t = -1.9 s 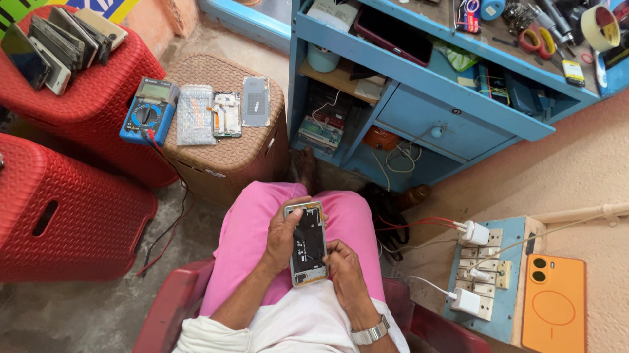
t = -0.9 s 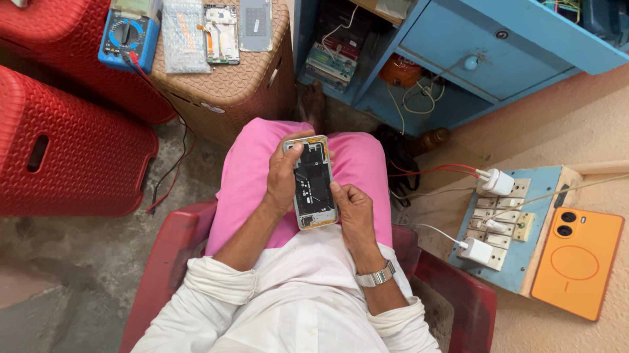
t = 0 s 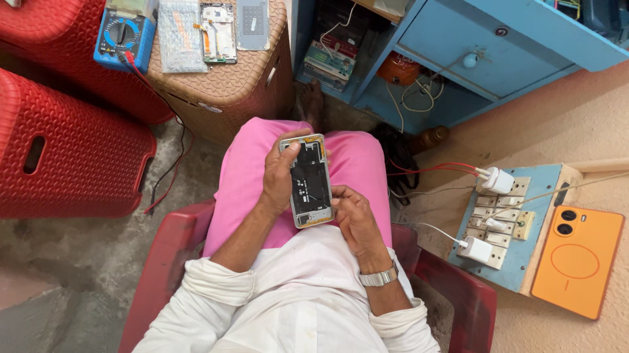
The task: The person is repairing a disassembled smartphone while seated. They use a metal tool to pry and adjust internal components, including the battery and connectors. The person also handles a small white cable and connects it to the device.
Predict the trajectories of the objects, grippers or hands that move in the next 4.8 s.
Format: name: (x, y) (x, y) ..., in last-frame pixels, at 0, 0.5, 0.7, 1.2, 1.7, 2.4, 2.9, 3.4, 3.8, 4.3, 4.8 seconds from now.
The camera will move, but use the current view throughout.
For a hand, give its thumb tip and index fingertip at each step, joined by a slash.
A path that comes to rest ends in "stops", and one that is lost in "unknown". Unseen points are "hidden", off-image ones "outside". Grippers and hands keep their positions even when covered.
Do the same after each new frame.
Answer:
opened smartphone with black interior: (309, 181) (311, 184) (312, 183) (313, 182) (311, 182) (315, 182) (317, 184) (316, 182) (310, 177) (327, 174) (336, 177)
left hand: (295, 145)/(308, 131) (301, 147)/(313, 134) (303, 146)/(315, 134) (303, 146)/(314, 133) (299, 145)/(311, 133) (307, 147)/(317, 134) (310, 147)/(321, 136) (309, 146)/(319, 134) (299, 140)/(311, 128) (324, 159)/(343, 158) (330, 160)/(357, 166)
right hand: (334, 202)/(327, 192) (334, 201)/(329, 192) (332, 200)/(328, 192) (333, 202)/(328, 192) (329, 199)/(325, 190) (336, 200)/(332, 192) (335, 199)/(331, 193) (336, 201)/(332, 193) (332, 195)/(323, 189) (350, 183)/(332, 183) (354, 194)/(338, 198)

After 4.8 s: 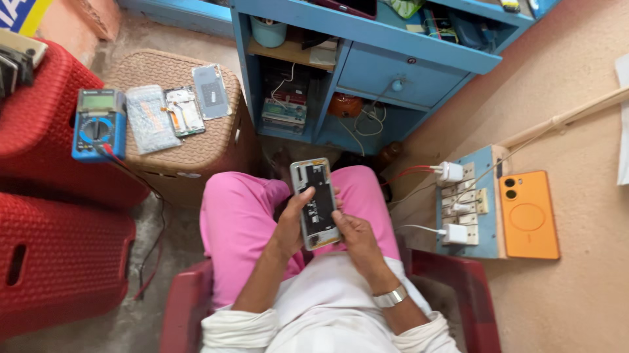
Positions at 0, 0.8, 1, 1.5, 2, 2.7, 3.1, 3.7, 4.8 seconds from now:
opened smartphone with black interior: (317, 204) (314, 211) (305, 207) (309, 209) (313, 213) (312, 210) (312, 204) (322, 212) (334, 226)
left hand: (309, 190)/(332, 189) (302, 188)/(329, 189) (294, 186)/(318, 183) (297, 186)/(322, 187) (303, 191)/(328, 193) (302, 189)/(327, 189) (298, 184)/(328, 183) (314, 194)/(335, 193) (332, 202)/(335, 200)
right hand: (337, 215)/(325, 223) (334, 235)/(338, 212) (333, 247)/(335, 230) (326, 233)/(329, 220) (329, 233)/(332, 230) (330, 235)/(333, 227) (345, 229)/(346, 223) (344, 217)/(349, 206) (352, 192)/(347, 186)

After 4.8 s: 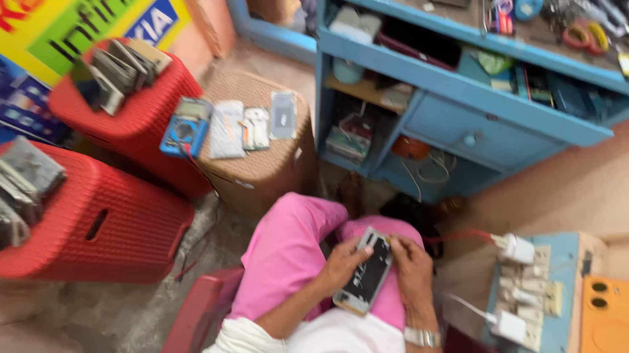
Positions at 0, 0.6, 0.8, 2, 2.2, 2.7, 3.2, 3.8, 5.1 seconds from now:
left hand: (370, 247)/(373, 245) (371, 248)/(376, 250) (372, 249)/(376, 253) (367, 247)/(371, 251) (367, 249)/(371, 253) (364, 250)/(369, 252) (366, 251)/(367, 255) (366, 245)/(363, 257) (367, 249)/(359, 261)
right hand: (395, 242)/(390, 233) (398, 245)/(396, 236) (394, 245)/(395, 237) (396, 245)/(389, 235) (389, 246)/(388, 235) (388, 244)/(384, 237) (392, 245)/(384, 237) (390, 245)/(382, 238) (383, 247)/(380, 242)

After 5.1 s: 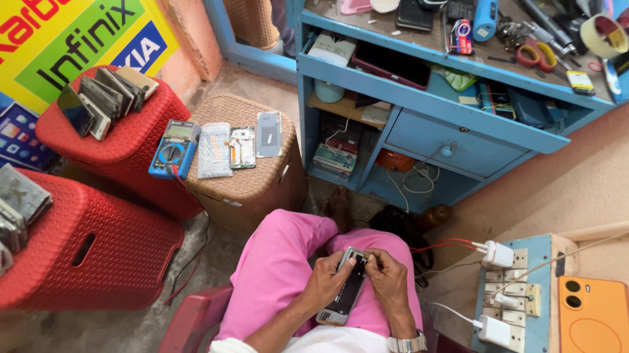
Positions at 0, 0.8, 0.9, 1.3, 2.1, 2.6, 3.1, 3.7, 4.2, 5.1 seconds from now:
left hand: (353, 259)/(346, 271) (353, 259)/(344, 272) (353, 258)/(345, 272) (353, 257)/(345, 270) (355, 260)/(351, 270) (354, 259)/(345, 272) (351, 259)/(353, 264) (347, 248)/(349, 250) (347, 253)/(353, 257) (349, 253)/(351, 260)

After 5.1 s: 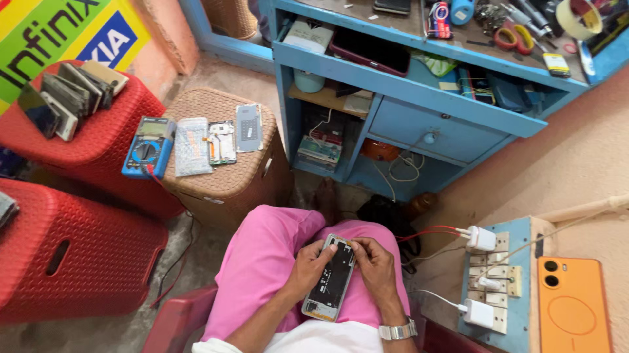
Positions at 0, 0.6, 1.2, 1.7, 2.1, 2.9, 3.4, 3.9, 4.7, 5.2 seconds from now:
opened smartphone with black interior: (330, 277) (331, 277) (333, 269) (334, 272) (331, 284) (330, 286) (331, 285) (339, 285) (349, 278) (341, 290)
left hand: (334, 245)/(337, 252) (333, 243)/(340, 250) (335, 238)/(340, 242) (330, 244)/(334, 247) (335, 247)/(333, 244) (334, 246)/(331, 243) (336, 249)/(333, 245) (188, 135)/(183, 132) (346, 238)/(336, 218) (335, 248)/(333, 246)
right hand: (355, 242)/(351, 240) (354, 241)/(349, 240) (360, 234)/(353, 230) (351, 245)/(343, 240) (339, 256)/(335, 251) (334, 259)/(331, 250) (338, 262)/(335, 252) (343, 260)/(339, 250) (354, 244)/(346, 240) (341, 257)/(335, 252)

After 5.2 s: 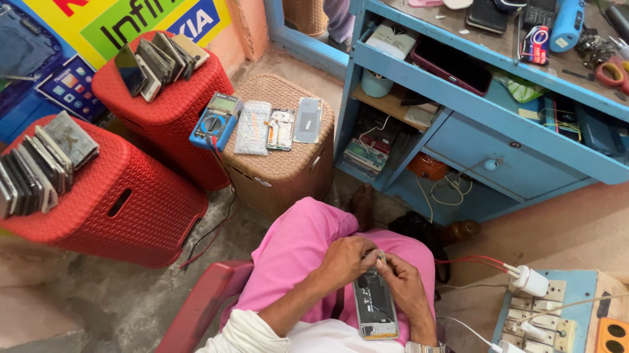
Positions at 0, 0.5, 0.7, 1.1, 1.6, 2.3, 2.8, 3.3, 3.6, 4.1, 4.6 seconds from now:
left hand: (378, 253)/(375, 251) (378, 253)/(372, 254) (375, 258)/(368, 255) (374, 257)/(367, 253) (375, 264)/(369, 259) stops

